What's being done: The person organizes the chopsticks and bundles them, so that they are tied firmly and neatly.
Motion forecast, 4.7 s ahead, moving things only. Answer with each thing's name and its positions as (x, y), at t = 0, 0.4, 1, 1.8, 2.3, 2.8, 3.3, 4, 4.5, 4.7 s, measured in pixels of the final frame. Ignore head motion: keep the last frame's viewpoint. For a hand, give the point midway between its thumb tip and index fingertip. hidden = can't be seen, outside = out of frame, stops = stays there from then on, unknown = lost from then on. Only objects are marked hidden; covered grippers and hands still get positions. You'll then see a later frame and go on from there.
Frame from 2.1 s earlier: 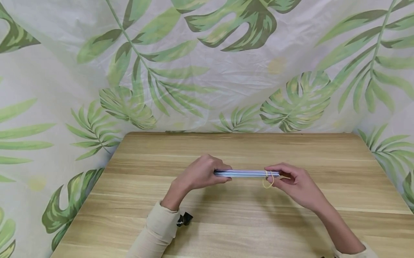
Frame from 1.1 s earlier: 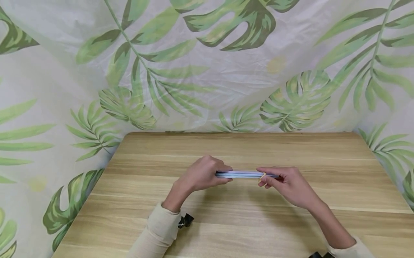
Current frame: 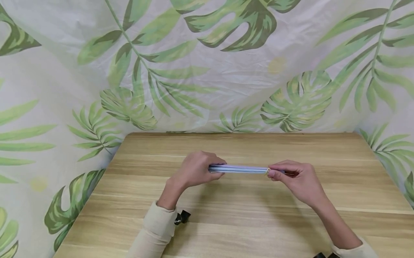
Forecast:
left hand: (217, 170) (218, 168) (223, 173) (221, 169) (223, 172) (223, 170) (225, 171) (228, 173) stops

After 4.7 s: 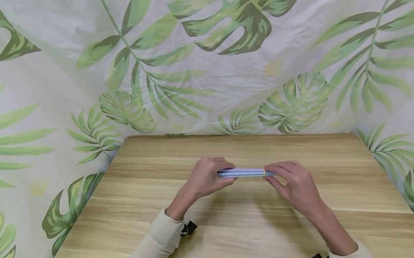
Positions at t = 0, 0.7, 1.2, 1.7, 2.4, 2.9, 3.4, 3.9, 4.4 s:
yellow rubber band: (264, 173) (261, 175) (260, 175) (259, 180) (250, 171) (246, 170) (244, 169) (245, 168) (242, 170)
left hand: (227, 173) (228, 174) (229, 175) (232, 178) (224, 172) (221, 171) (219, 171) (213, 168) (209, 170)
right hand: (254, 174) (255, 178) (251, 177) (245, 180) (260, 173) (265, 171) (264, 171) (263, 171) (259, 172)

